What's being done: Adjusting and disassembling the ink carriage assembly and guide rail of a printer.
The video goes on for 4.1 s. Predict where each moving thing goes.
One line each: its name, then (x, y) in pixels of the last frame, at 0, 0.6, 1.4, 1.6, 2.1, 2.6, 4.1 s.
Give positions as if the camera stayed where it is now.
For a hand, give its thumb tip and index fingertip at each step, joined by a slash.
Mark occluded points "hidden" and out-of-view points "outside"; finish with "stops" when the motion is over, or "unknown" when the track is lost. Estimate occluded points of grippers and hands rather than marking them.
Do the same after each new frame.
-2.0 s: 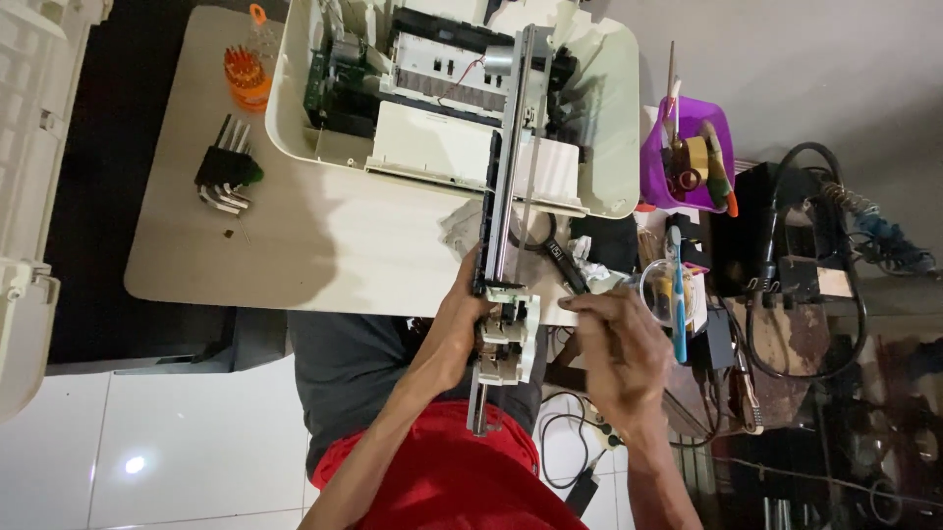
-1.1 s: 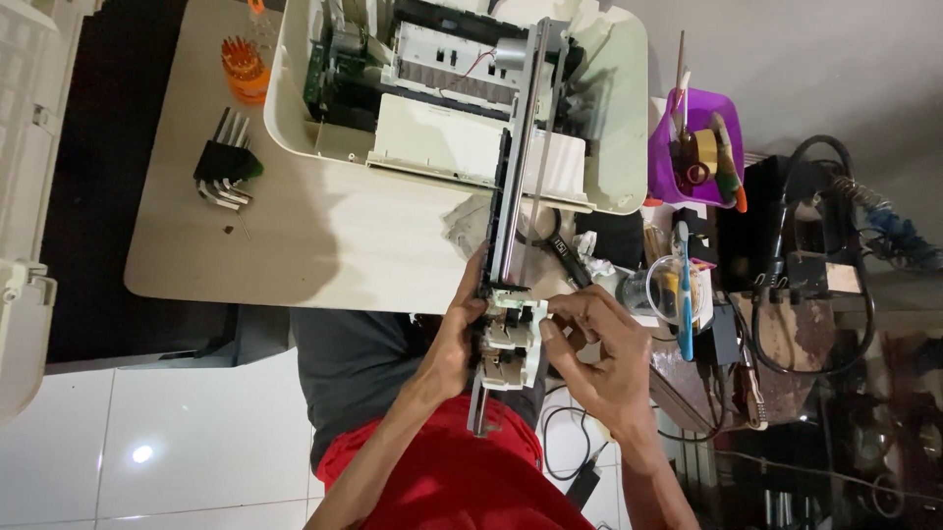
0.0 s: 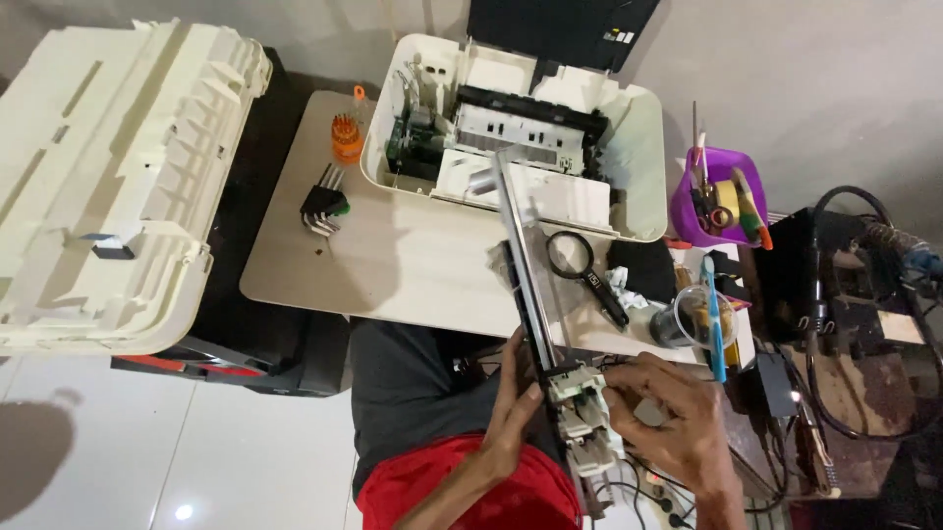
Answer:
printer guide rail with white ink carriage: (539, 324) (470, 318) (452, 283) (448, 277) (454, 266) (458, 259) (472, 252)
left hand: (536, 385)/(520, 329) (509, 368)/(459, 324) (482, 314)/(461, 303) (483, 319)/(459, 295) (487, 312)/(465, 286) (492, 310)/(465, 288) (485, 277)/(491, 241)
right hand: (608, 392)/(603, 387) (572, 343)/(556, 320) (532, 299)/(528, 252) (529, 291)/(524, 251) (534, 289)/(529, 248) (531, 291)/(529, 245) (521, 293)/(508, 277)

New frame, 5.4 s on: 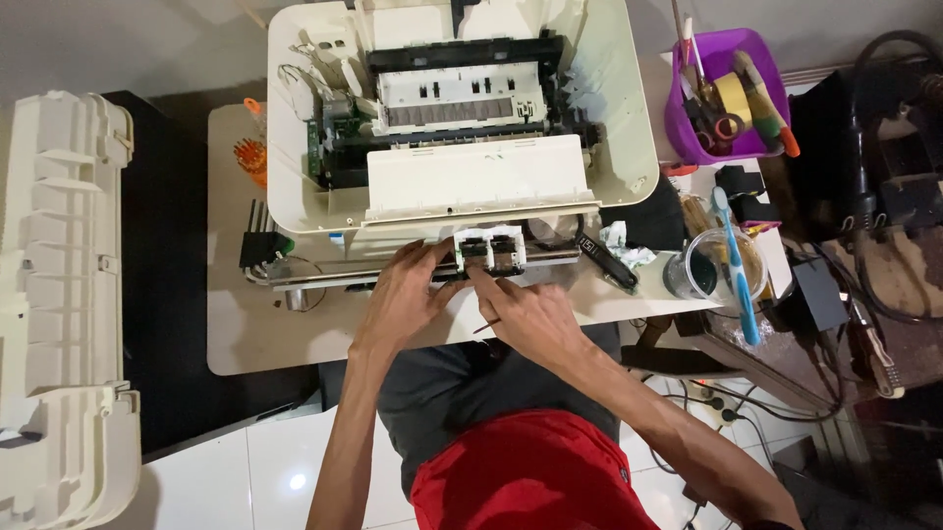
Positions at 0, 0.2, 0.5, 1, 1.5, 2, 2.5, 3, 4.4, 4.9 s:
thin dark stick: (485, 327) (488, 323) (486, 324) (486, 329) (485, 334) (486, 335) (523, 333) (516, 328) (565, 349) hidden
left hand: (459, 283)/(457, 241) (460, 284)/(456, 241) (460, 286)/(456, 240) (462, 285)/(457, 241) (461, 283)/(455, 241) (459, 281)/(455, 240) (469, 283)/(454, 237) (468, 286)/(454, 238) (462, 293)/(461, 252) (467, 303)/(455, 257)
right hand: (486, 291)/(481, 287) (485, 287)/(474, 277) (482, 291)/(469, 277) (481, 302)/(469, 276) (480, 306)/(472, 269) (480, 307)/(471, 270) (515, 300)/(504, 269) (517, 295)/(506, 270) (553, 323)/(556, 329) (644, 367)/(647, 357)

